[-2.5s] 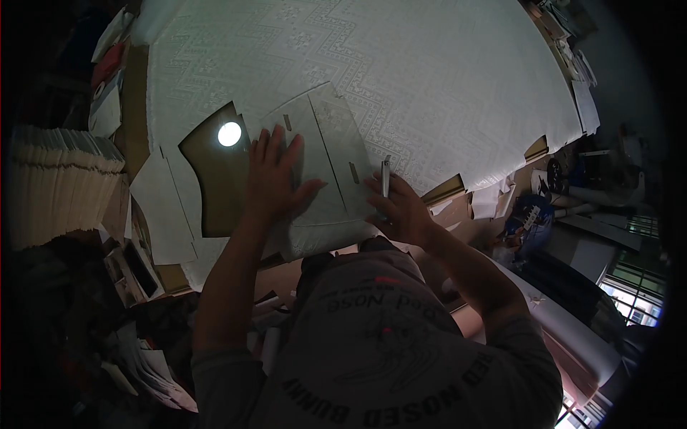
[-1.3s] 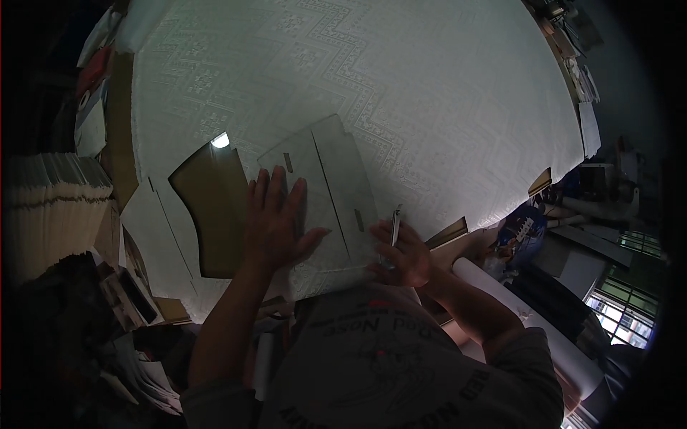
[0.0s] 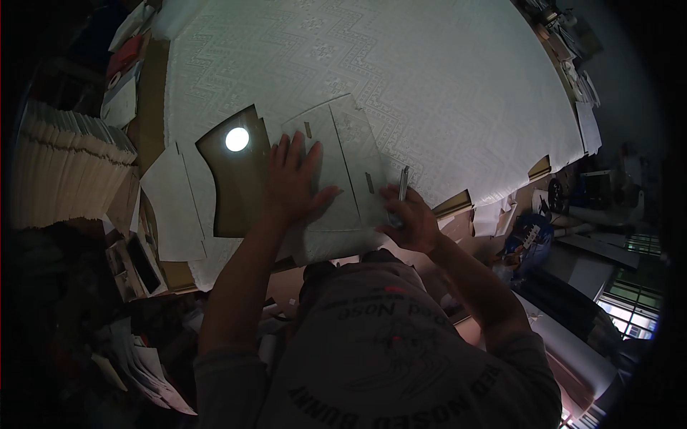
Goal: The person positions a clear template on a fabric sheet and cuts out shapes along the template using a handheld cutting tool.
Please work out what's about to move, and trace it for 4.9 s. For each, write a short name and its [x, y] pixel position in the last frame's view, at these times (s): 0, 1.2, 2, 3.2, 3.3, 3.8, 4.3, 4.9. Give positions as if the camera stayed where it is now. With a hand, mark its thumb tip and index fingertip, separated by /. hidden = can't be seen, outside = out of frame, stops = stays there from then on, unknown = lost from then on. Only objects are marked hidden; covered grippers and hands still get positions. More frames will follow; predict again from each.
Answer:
metal handheld cutter: [404, 186] [403, 199] [417, 232] [408, 227] [403, 228] [361, 263] [409, 241] [398, 233]
left hand: [336, 190]/[318, 145] [349, 212]/[349, 143] [347, 211]/[349, 134] [348, 211]/[349, 134] [348, 210]/[350, 134] [349, 211]/[352, 134] stops
right hand: [382, 229]/[388, 203] [383, 233]/[385, 219] [410, 253]/[411, 239] [404, 233]/[403, 228] [397, 237]/[396, 230] [363, 270]/[356, 262] [405, 238]/[410, 236] [391, 230]/[398, 229]

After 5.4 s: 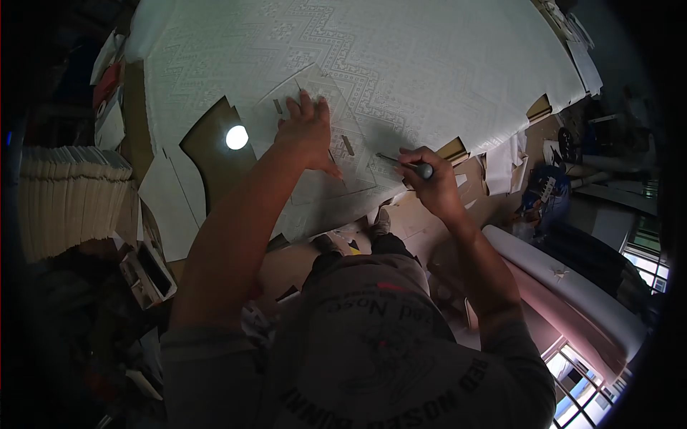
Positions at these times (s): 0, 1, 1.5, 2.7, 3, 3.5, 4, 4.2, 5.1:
metal handheld cutter: [406, 164] [398, 157] [405, 170] [348, 83] [346, 80] [344, 57] [347, 66] [348, 75] [329, 62]
right hand: [398, 171]/[402, 160] [394, 166]/[392, 158] [399, 172]/[402, 165] [342, 86]/[350, 82] [339, 82]/[346, 77] [342, 63]/[340, 58] [344, 75]/[343, 71] [337, 80]/[340, 72] [324, 62]/[329, 58]

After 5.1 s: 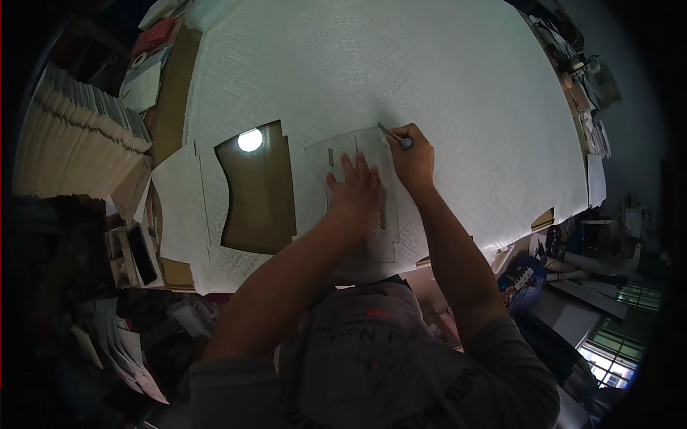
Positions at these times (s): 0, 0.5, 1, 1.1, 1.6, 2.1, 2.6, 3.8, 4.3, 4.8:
clear plastic template: [353, 197] [353, 197] [353, 197] [353, 197] [353, 197] [353, 197] [353, 197] [352, 195] [396, 179] [456, 170]
metal handheld cutter: [395, 136] [368, 117] [319, 132] [314, 129] [287, 134] [308, 177] [309, 246] [386, 223] [446, 186] [497, 200]
left hand: [362, 235]/[369, 170] [368, 202]/[364, 171] [380, 190]/[367, 172] [381, 190]/[368, 173] [376, 198]/[371, 178] [376, 198]/[372, 177] [384, 189]/[374, 160] [356, 229]/[335, 195] [367, 222]/[330, 199] [349, 202]/[327, 197]
right hand: [391, 134]/[396, 131] [367, 123]/[365, 117] [320, 138]/[316, 133] [315, 134]/[310, 129] [300, 136]/[291, 138] [325, 179]/[316, 179] [315, 250]/[309, 244] [377, 253]/[374, 238] [427, 212]/[433, 199] [474, 214]/[487, 195]

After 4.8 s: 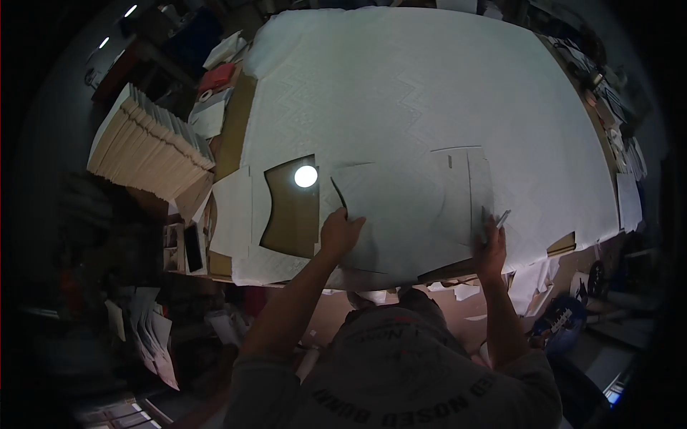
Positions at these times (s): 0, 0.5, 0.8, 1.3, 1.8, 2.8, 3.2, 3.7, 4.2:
clear plastic template: [462, 195] [462, 195] [463, 196] [463, 196] [468, 197] [448, 184] stops
metal handheld cutter: [501, 221] [494, 237] [493, 259] [513, 263] [515, 224] [497, 216] stops
white patterned fabric cutout: [363, 217] [245, 211] [237, 206] [249, 203] stops
left hand: [363, 219]/[347, 216] [239, 221]/[221, 209] [275, 212]/[261, 193] [390, 238]/[387, 213] [452, 210]/[446, 180] [444, 202]/[439, 172] [441, 202]/[438, 173] stops
right hand: [480, 236]/[490, 216] [475, 252]/[485, 232] [473, 272]/[481, 261] [496, 276]/[501, 264] [496, 251]/[505, 233] [474, 241]/[483, 222] stops

